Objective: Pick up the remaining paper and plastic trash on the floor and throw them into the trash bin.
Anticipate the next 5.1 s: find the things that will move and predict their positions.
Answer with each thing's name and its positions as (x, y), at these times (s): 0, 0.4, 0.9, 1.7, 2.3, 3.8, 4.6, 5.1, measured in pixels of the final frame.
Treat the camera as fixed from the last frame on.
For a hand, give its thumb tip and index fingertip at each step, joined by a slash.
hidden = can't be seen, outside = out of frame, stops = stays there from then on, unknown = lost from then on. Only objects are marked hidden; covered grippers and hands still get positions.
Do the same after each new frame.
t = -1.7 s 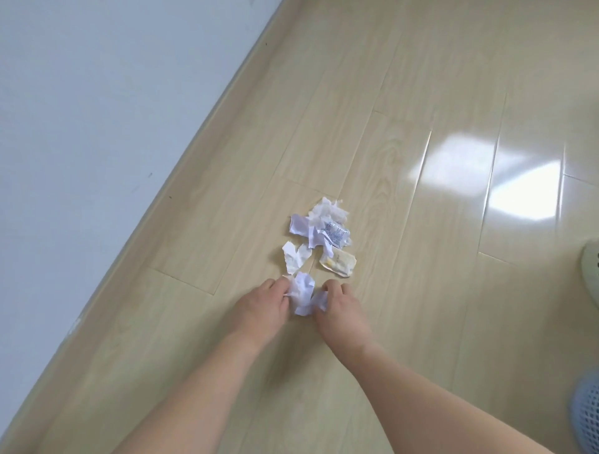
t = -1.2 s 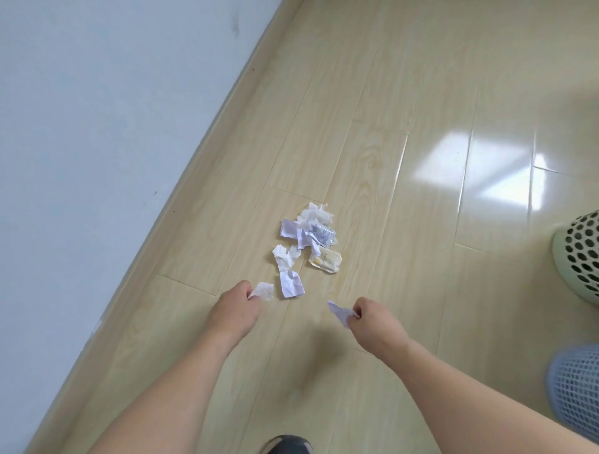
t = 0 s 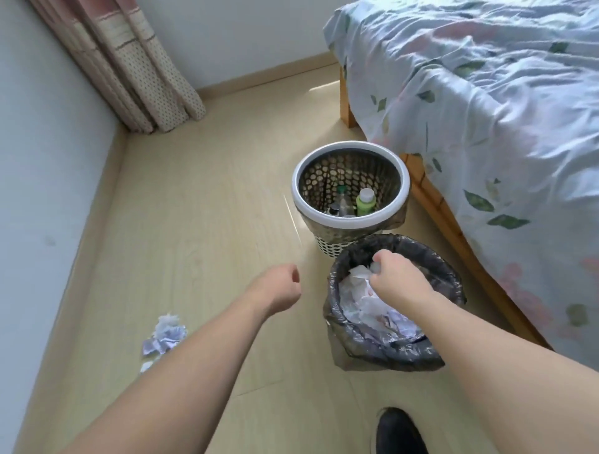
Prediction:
torn white paper scrap: (147, 366) (147, 366) (150, 369) (148, 380) (204, 320) hidden hidden hidden
pale lavender paper scrap: (160, 387) (160, 387) (160, 387) (158, 386) (254, 296) hidden hidden hidden
pale lavender paper scrap: (150, 346) (150, 346) (150, 346) (150, 346) (150, 346) (150, 346) (149, 392) (224, 338)
yellowish plastic wrapper: (183, 350) (183, 350) (183, 350) (183, 350) hidden (179, 351) (202, 335) (335, 289)
left hand: (291, 283)/(297, 284) (120, 358)/(127, 360) (142, 368)/(137, 377) (139, 384)/(131, 385) (200, 326)/(199, 325) (141, 361)/(128, 352) (140, 394)/(142, 401) (190, 312)/(177, 328)
right hand: (379, 272)/(376, 259) (214, 314)/(212, 309) (166, 389)/(179, 390) (168, 385)/(174, 386) (262, 298)/(267, 297) (186, 353)/(189, 347) (190, 333)/(209, 331) (338, 289)/(350, 294)

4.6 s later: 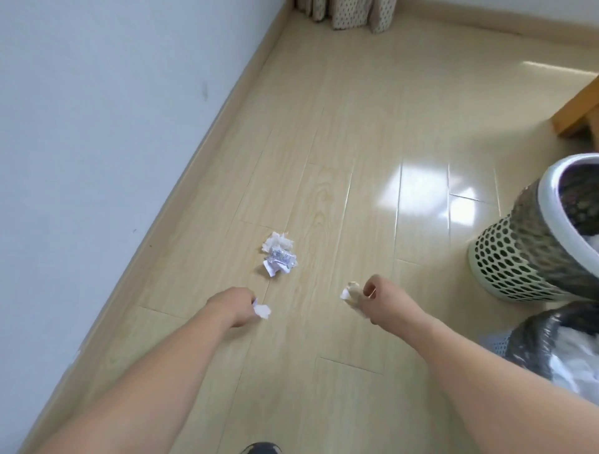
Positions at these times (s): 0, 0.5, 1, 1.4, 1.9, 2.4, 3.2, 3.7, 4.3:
pale lavender paper scrap: (261, 310) (402, 328) outside hidden hidden hidden hidden hidden hidden
yellowish plastic wrapper: (354, 296) outside outside outside outside stops
folded lavender paper scrap: (274, 268) (274, 268) (274, 268) (274, 268) (274, 268) (281, 274) (263, 294) (456, 308) hidden
silvery plastic wrapper: (285, 258) (285, 258) (285, 258) (285, 258) (285, 258) (285, 258) (300, 283) (536, 327) hidden
left hand: (254, 307)/(250, 314) (416, 290)/(414, 307) outside outside (258, 266)/(261, 272) (274, 269)/(273, 274) (255, 294)/(250, 295) (427, 295)/(431, 310) (535, 323)/(531, 322)
right hand: (349, 288)/(365, 298) outside outside outside (376, 299)/(370, 281) (315, 266)/(313, 258) (301, 280)/(312, 286) (549, 324)/(549, 328) outside

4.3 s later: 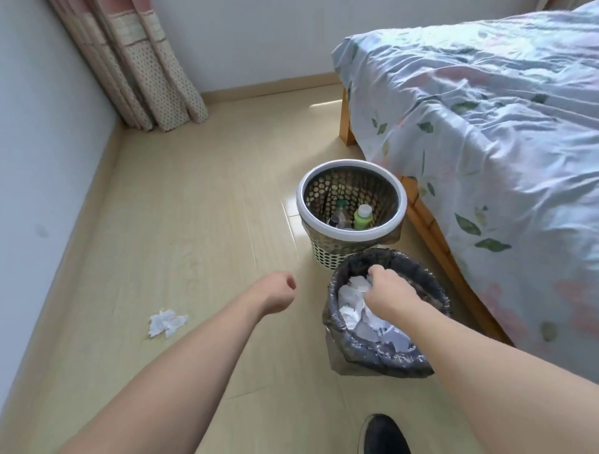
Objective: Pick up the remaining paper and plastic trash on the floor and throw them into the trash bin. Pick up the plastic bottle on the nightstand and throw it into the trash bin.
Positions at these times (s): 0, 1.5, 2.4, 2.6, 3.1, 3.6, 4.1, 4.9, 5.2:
crumpled white tissue: (161, 322) (161, 355) (259, 249) (343, 251) hidden hidden hidden hidden hidden
thin white tissue scrap: (176, 323) (208, 326) (327, 287) (386, 299) hidden hidden hidden hidden hidden
left hand: (284, 290)/(294, 288) (147, 360)/(145, 369) (244, 256)/(244, 259) (328, 254)/(329, 258) (349, 302)/(353, 300) (310, 276)/(308, 267) (259, 235)/(258, 223) unknown
right hand: (373, 289)/(370, 272) (211, 325)/(213, 327) (342, 278)/(336, 280) (403, 289)/(395, 289) (400, 309)/(395, 307) (372, 286)/(370, 263) (316, 246)/(315, 232) unknown

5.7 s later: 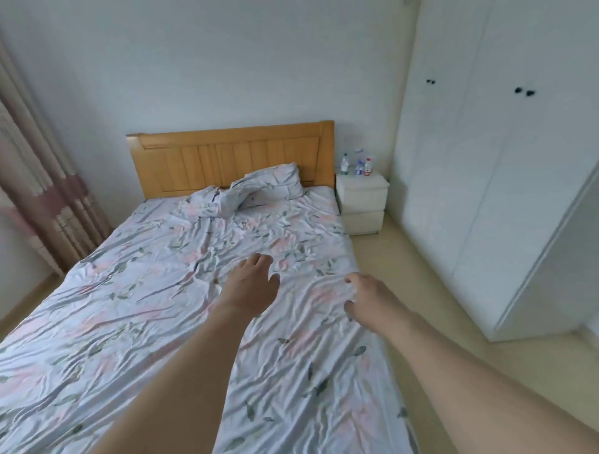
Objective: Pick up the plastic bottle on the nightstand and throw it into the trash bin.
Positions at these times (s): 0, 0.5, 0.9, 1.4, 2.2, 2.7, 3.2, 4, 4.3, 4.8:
bottle with dark blue cap and blue label: (359, 168) (359, 168) (359, 168) (359, 168) (359, 168) (359, 168) (365, 169) (346, 164) (338, 169) (354, 194)
bottle with red cap and red label: (368, 168) (368, 168) (368, 168) (368, 168) (368, 168) (368, 168) (371, 167) (353, 160) (342, 164) (345, 186)
left hand: (277, 272)/(271, 259) (459, 204)/(450, 194) (459, 162)/(451, 156) (434, 134)/(428, 131) (374, 125)/(370, 124) (361, 135)/(358, 135) (367, 157)/(364, 157) (347, 150)/(345, 151) (344, 151)/(340, 153) (365, 169)/(360, 172)
right hand: (346, 301)/(344, 279) (508, 224)/(500, 210) (498, 174)/(491, 165) (460, 143)/(454, 136) (400, 128)/(397, 126) (383, 136)/(382, 135) (373, 155)/(371, 155) (354, 147)/(352, 146) (347, 149)/(344, 148) (354, 164)/(350, 163)

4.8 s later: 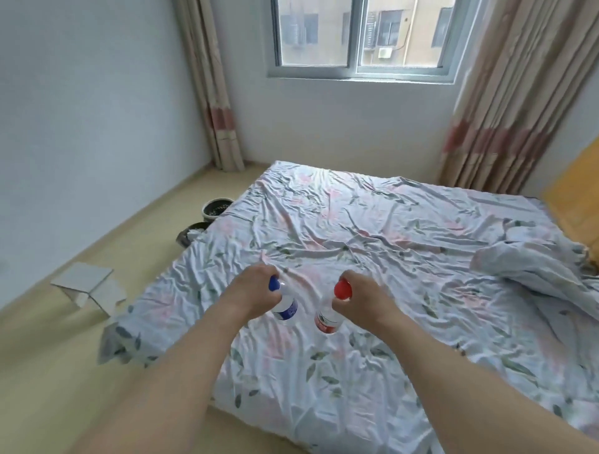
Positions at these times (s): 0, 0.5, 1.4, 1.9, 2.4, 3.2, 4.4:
bottle with dark blue cap and blue label: (283, 300) (144, 234) (7, 189) (14, 164) (71, 134) (165, 125) (210, 193)
bottle with red cap and red label: (331, 311) (188, 239) (50, 200) (55, 173) (95, 144) (176, 129) (214, 194)
left hand: (276, 288)/(278, 280) (130, 219)/(131, 216) outside (6, 153)/(10, 151) (69, 127)/(72, 127) (165, 121)/(169, 121) (214, 190)/(216, 191)
right hand: (334, 299)/(340, 289) (180, 226)/(186, 218) (40, 187)/(48, 184) (52, 165)/(58, 163) (95, 139)/(99, 136) (178, 129)/(181, 127) (216, 193)/(221, 193)

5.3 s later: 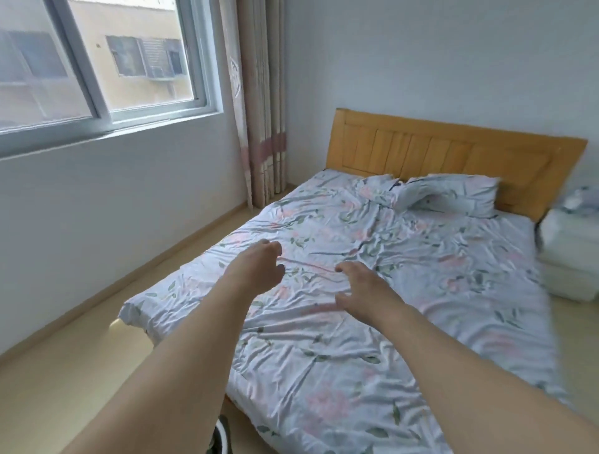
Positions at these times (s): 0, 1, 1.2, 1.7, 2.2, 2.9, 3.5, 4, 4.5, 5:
bottle with green cap and green label: hidden (591, 204) (591, 204) (591, 204) (591, 204) (591, 204) (593, 204) outside outside outside
left hand: (283, 261)/(280, 250) outside outside outside outside outside outside/(598, 190) outside outside outside
right hand: (335, 291)/(334, 266) outside outside outside outside outside outside outside outside outside

